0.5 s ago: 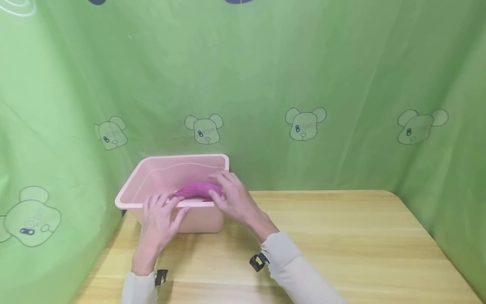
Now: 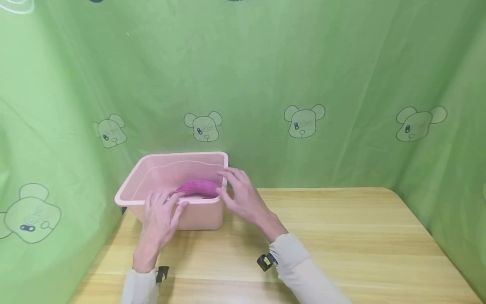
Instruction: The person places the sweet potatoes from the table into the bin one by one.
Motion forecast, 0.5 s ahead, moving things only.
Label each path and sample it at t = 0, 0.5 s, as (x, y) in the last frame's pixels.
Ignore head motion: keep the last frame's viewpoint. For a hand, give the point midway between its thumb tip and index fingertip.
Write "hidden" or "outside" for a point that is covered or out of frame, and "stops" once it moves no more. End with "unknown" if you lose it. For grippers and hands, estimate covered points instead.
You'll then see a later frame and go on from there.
right hand: (230, 180) (244, 180)

